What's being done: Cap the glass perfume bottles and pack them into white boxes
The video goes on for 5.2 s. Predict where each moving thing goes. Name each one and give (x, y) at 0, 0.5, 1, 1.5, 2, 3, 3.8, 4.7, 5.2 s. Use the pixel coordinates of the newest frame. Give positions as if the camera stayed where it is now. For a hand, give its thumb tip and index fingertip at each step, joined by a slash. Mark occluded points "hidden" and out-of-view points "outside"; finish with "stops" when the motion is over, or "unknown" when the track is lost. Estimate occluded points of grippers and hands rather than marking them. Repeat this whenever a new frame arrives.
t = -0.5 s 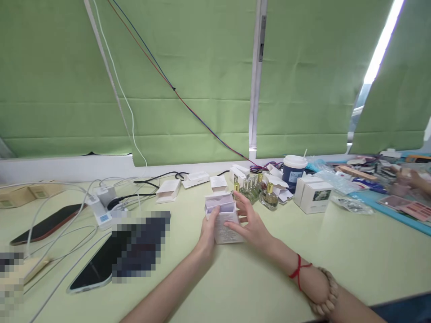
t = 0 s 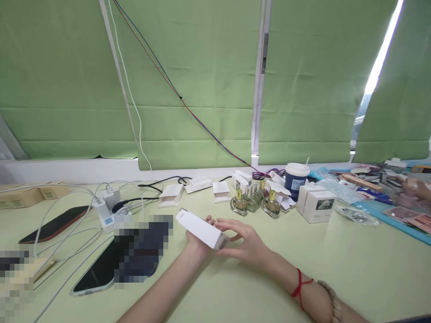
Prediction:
white printed perfume box: (201, 230) (204, 243) (204, 235) (223, 232) (225, 232) (234, 223) (241, 231) stops
glass perfume bottle with gold top: (271, 207) (271, 207) (271, 207) (271, 207) (268, 200) hidden (248, 212) (245, 215) (245, 217)
left hand: (201, 214)/(208, 218) (213, 218)/(215, 227) (201, 208)/(204, 218) (207, 209)/(213, 219) (210, 213)/(221, 221) (234, 220)/(222, 207) (241, 235)/(231, 219) (242, 239)/(234, 211) (241, 237)/(235, 211)
right hand: (219, 256)/(214, 224) (217, 268)/(209, 243) (226, 256)/(220, 220) (243, 225)/(238, 207) (264, 201)/(266, 189) unknown

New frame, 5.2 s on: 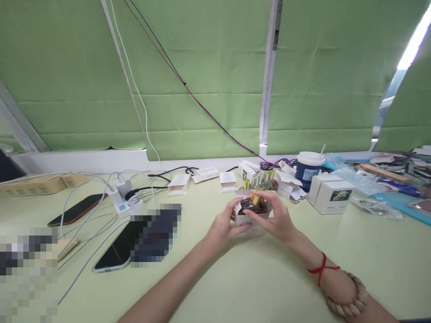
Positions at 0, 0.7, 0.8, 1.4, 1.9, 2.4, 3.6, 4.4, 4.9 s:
left hand: (248, 226)/(242, 200) (248, 224)/(238, 199) (248, 223)/(238, 198) (245, 223)/(234, 200) (234, 205)/(233, 197) (230, 205)/(234, 201) (237, 209)/(246, 203) (237, 210)/(240, 211) (241, 210)/(243, 209)
right hand: (248, 210)/(253, 194) (251, 205)/(254, 212) (251, 205)/(256, 213) (258, 200)/(252, 194) (256, 198)/(250, 194) (254, 205)/(247, 205) (256, 193)/(253, 188) (251, 203)/(248, 204) (251, 201)/(247, 204)

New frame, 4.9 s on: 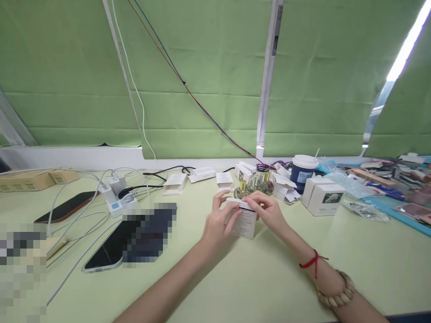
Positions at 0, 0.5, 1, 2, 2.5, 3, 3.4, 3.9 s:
white printed perfume box: (243, 220) (241, 220) (237, 214) (297, 214) (347, 212) (340, 207) (340, 207) (344, 205)
left hand: (237, 211)/(239, 210) (233, 211)/(236, 202) (234, 216)/(231, 207) (197, 232)/(194, 222) (199, 233)/(194, 222) (198, 233)/(191, 220) (202, 235)/(198, 221) (196, 232)/(186, 217)
right hand: (247, 202)/(243, 205) (245, 207)/(243, 208) (238, 228)/(236, 212) (295, 231)/(296, 230) (324, 217)/(351, 219) (318, 217)/(347, 212) (310, 222)/(350, 216) (328, 227)/(343, 214)

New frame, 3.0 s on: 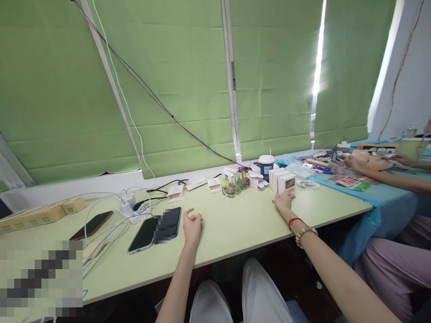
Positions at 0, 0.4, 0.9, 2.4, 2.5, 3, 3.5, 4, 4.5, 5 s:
white cardboard insert: (255, 176) (255, 176) (255, 176) (255, 176) (255, 176) (252, 177) (244, 169) (220, 198) (219, 203) (220, 208)
left hand: (200, 216)/(194, 210) (203, 217)/(198, 211) (198, 216)/(190, 209) (201, 218)/(198, 211) (204, 219)/(205, 214) (216, 230)/(220, 230) (219, 205)/(219, 208) (214, 196)/(218, 197) (212, 197)/(216, 199) (215, 197)/(219, 193)
right hand: (277, 194)/(293, 187) (273, 198)/(294, 189) (281, 198)/(290, 188) (276, 193)/(292, 183) (271, 197)/(276, 184) (254, 188)/(251, 186) (238, 177)/(235, 170) (219, 208)/(214, 212) (218, 205)/(213, 207) (223, 197)/(223, 194)

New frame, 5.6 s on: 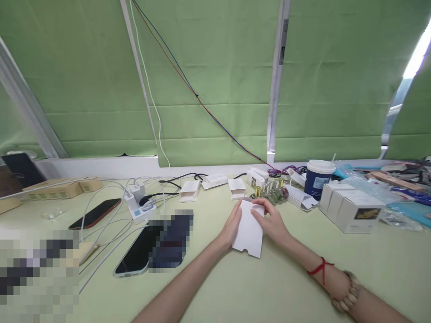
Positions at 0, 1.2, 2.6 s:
white cardboard insert: (249, 229) (249, 228) (257, 238)
left hand: (242, 207)/(242, 200) (245, 211)/(237, 199) (246, 215)/(247, 207)

